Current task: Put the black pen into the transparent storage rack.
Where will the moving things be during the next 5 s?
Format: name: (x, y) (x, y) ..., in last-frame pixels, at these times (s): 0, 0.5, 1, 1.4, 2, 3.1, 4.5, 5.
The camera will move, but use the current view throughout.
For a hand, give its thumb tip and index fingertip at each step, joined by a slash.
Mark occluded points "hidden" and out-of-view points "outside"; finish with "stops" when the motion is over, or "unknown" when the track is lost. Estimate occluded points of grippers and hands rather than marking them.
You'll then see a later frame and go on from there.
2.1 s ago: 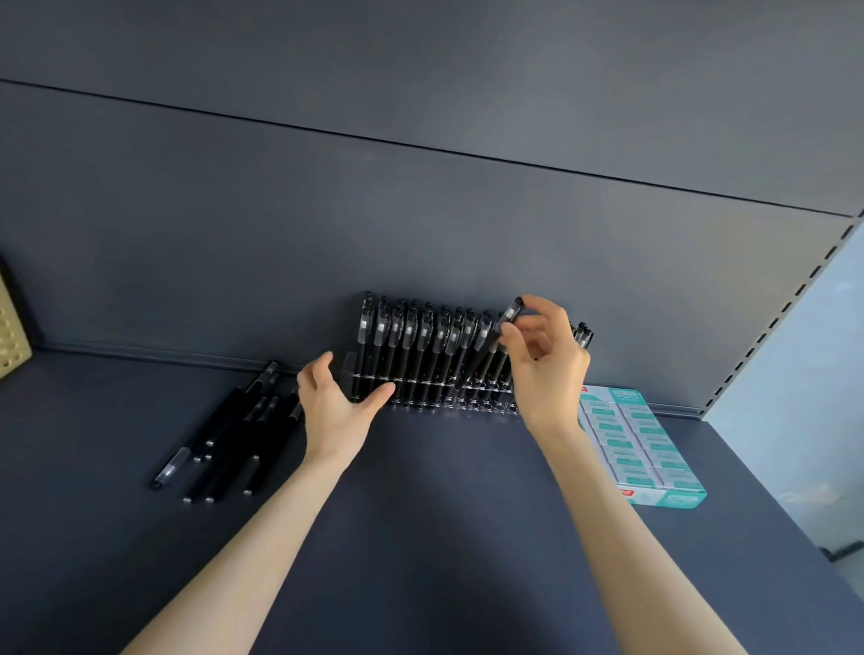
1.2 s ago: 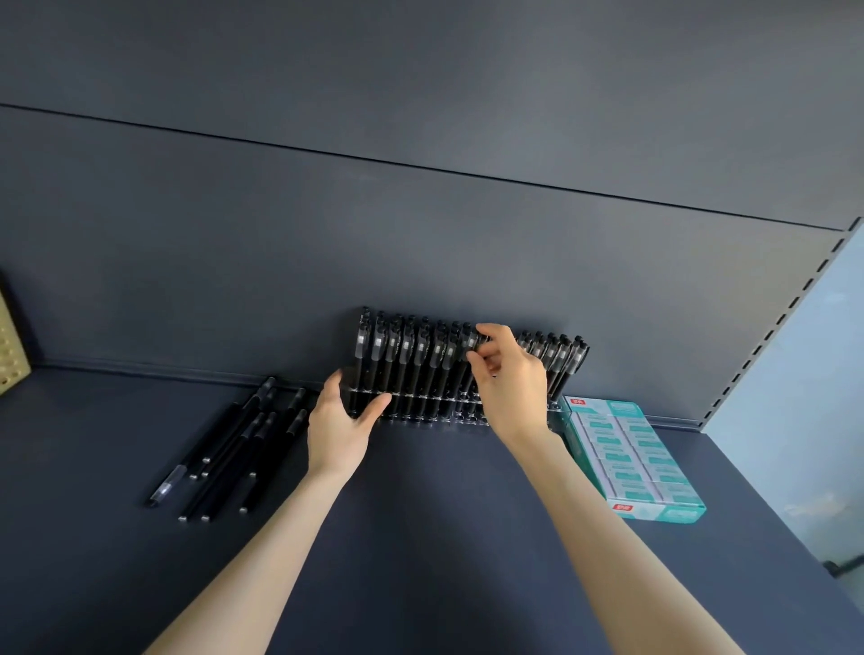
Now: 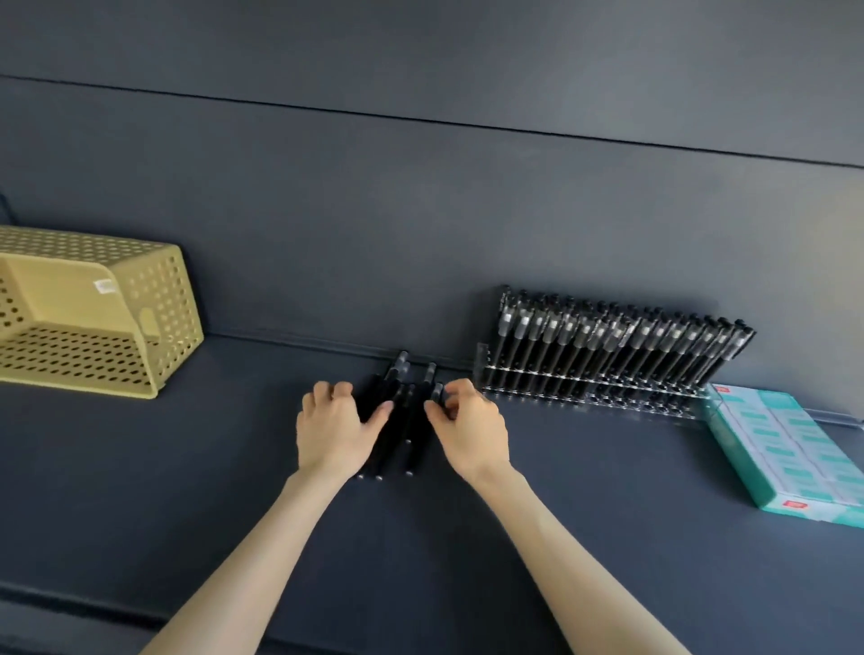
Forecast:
black pen: (423, 429) (415, 433) (414, 429) (414, 428) (518, 399) (654, 339) hidden hidden
black pen: (354, 425) (350, 430) (341, 431) (338, 431) (459, 447) hidden (635, 413) (652, 397)
black pen: hidden hidden hidden hidden (493, 386) (575, 370) (561, 370) (579, 370)
left hand: (387, 396)/(347, 385) (382, 383)/(364, 377) (373, 393)/(346, 388) (369, 384)/(337, 396) (516, 413)/(496, 431) (584, 381)/(602, 382) (590, 397)/(593, 396) (616, 399)/(603, 387)
right hand: (429, 396)/(443, 387) (409, 386)/(429, 384) (415, 383)/(421, 386) (415, 385)/(418, 387) (543, 363)/(528, 361) (658, 320)/(677, 292) (656, 424)/(663, 403) (628, 421)/(644, 416)

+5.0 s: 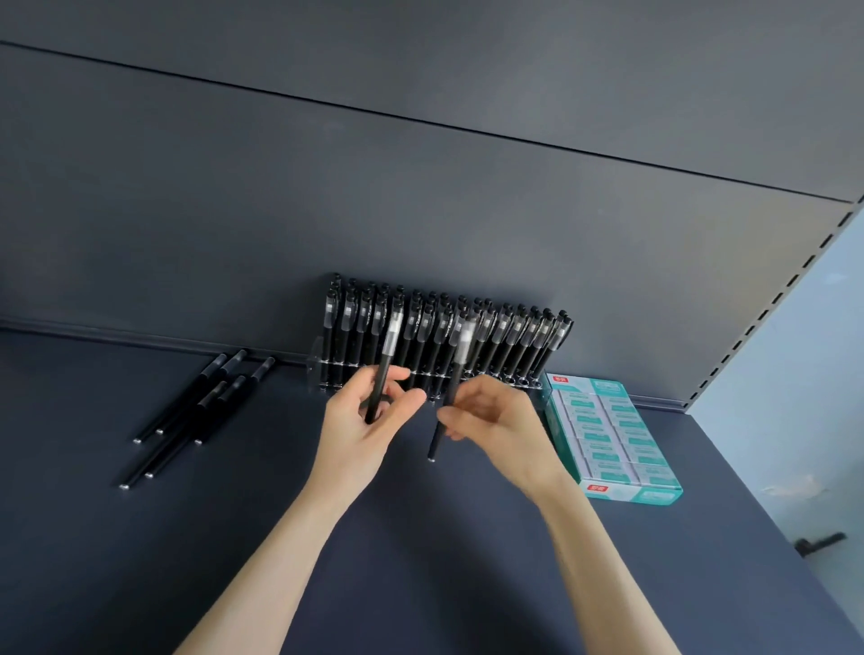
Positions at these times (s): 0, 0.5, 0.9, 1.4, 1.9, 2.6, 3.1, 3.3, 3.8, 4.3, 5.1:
black pen: (452, 388) (472, 369) (490, 330) (466, 347) hidden hidden hidden hidden hidden hidden hidden
black pen: (385, 362) (415, 388) (402, 374) (403, 374) (422, 389) (465, 388) (505, 333) (494, 338) (476, 355) (477, 355) hidden
left hand: (421, 391)/(410, 379) (429, 408)/(429, 415) (402, 384)/(414, 406) (404, 382)/(418, 405) (422, 392)/(434, 416) (445, 431)/(444, 414) (369, 363)/(304, 339) (360, 364)/(312, 341) (360, 361)/(310, 340) (360, 365)/(303, 342) (198, 395)/(183, 376)
right hand: (438, 413)/(451, 407) (496, 347)/(516, 326) (502, 313)/(519, 284) (476, 326)/(479, 297) (457, 348)/(463, 336) (484, 360)/(503, 332) (520, 312)/(534, 287) (507, 319)/(516, 291) (490, 338)/(493, 312) (495, 344)/(508, 311) (220, 377)/(263, 363)

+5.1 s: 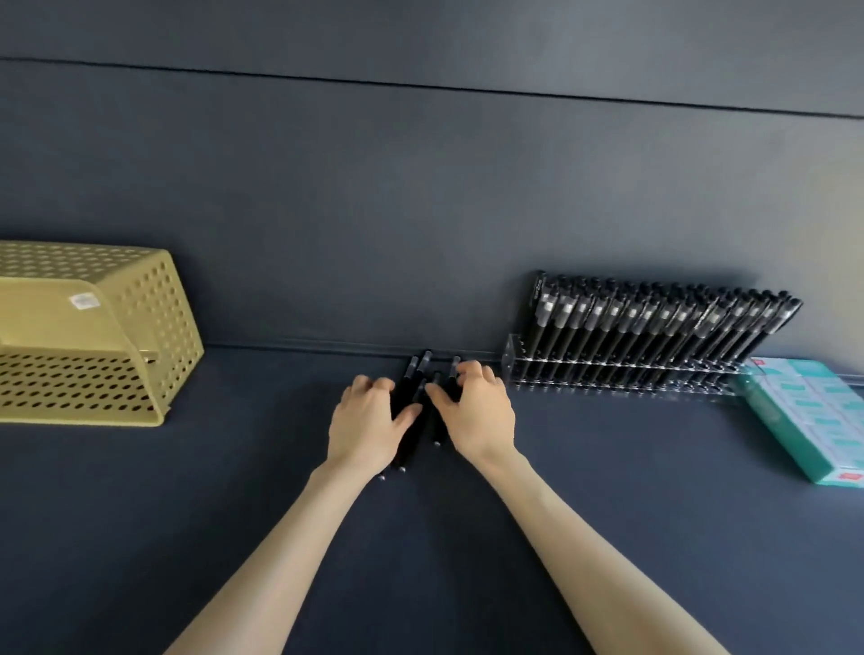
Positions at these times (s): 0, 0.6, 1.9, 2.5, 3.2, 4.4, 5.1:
black pen: (447, 401) (440, 398) (745, 446) (795, 344) (743, 339) hidden hidden
black pen: hidden hidden (715, 456) (685, 369) (693, 371) (765, 392) (771, 328)
black pen: hidden hidden hidden (674, 379) (682, 383) (716, 409) (683, 388)
black pen: hidden hidden (697, 420) (664, 355) (676, 354) (714, 380) (674, 362)
black pen: hidden hidden (677, 429) (653, 378) (667, 378) (696, 395) (664, 382)
left hand: (417, 398)/(390, 379) (409, 393)/(383, 393) (730, 450)/(727, 466) (681, 384)/(679, 400) (691, 387)/(694, 403) (745, 425)/(730, 425) (695, 387)/(692, 410)
right hand: (432, 379)/(458, 363) (433, 376)/(448, 375) (720, 412)/(717, 430) (775, 325)/(819, 280) (741, 320)/(754, 285) (772, 374)/(785, 347) (774, 307)/(810, 280)

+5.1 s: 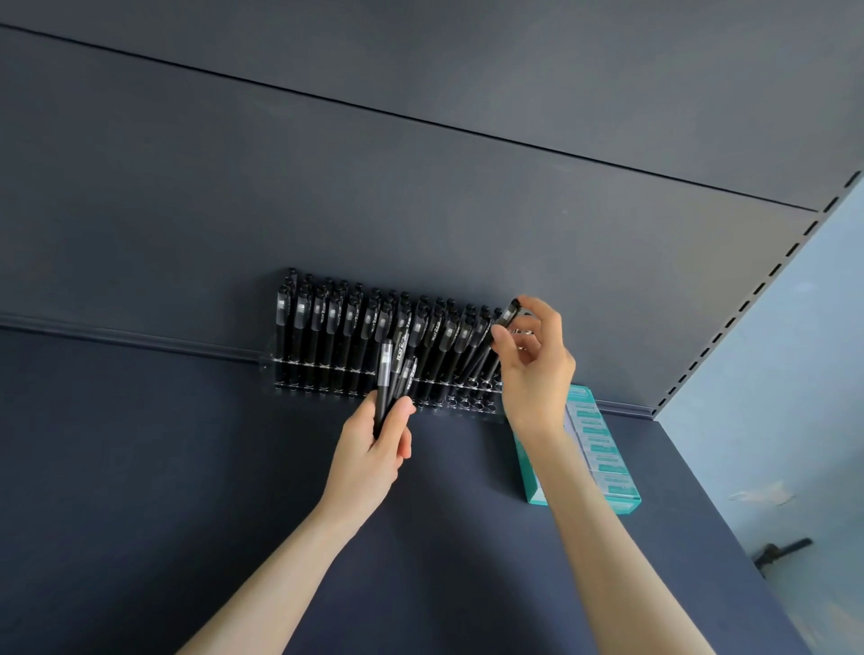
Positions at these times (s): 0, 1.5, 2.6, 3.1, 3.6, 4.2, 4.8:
black pen: (400, 398) (504, 372) (488, 366) hidden hidden hidden hidden
black pen: (396, 371) (416, 388) (415, 376) (471, 396) (526, 344) (498, 367) hidden
black pen: (382, 390) (400, 400) (398, 395) (425, 414) (397, 398) (403, 396) (461, 403)
left hand: (408, 398)/(408, 421) (418, 410)/(429, 428) (414, 404)/(426, 426) (441, 426)/(455, 435) (412, 402)/(427, 427) (417, 405)/(430, 428) (440, 430)/(457, 433)
right hand: (498, 325)/(513, 299) (526, 350)/(556, 325) (499, 354)/(513, 327) (486, 384)/(484, 357) (550, 324)/(560, 303) (514, 348)/(517, 324) (476, 377)/(477, 352)

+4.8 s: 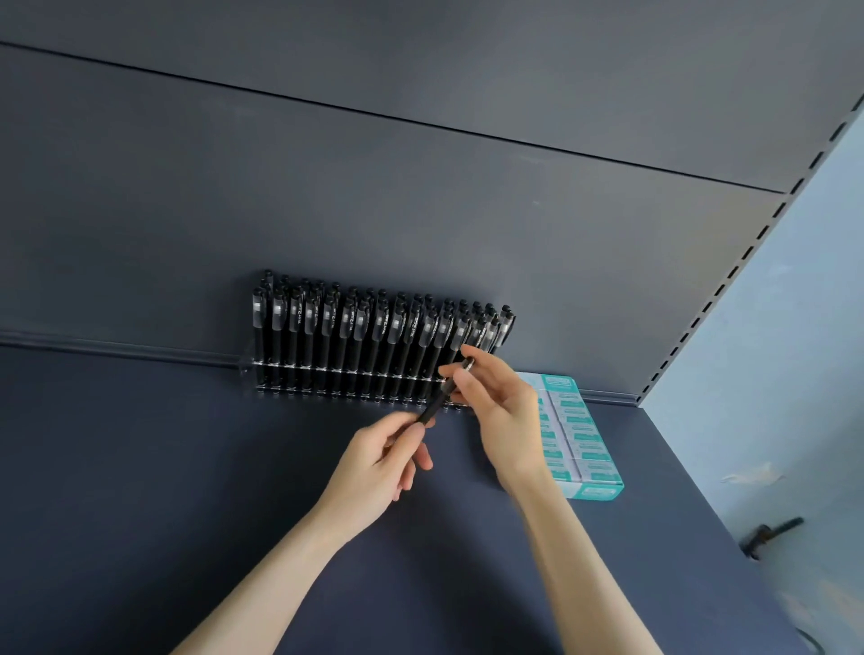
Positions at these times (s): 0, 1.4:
black pen: (441, 397) (485, 364)
left hand: (422, 425)/(438, 427) (316, 360)/(240, 340)
right hand: (454, 370)/(455, 346) (505, 341)/(508, 323)

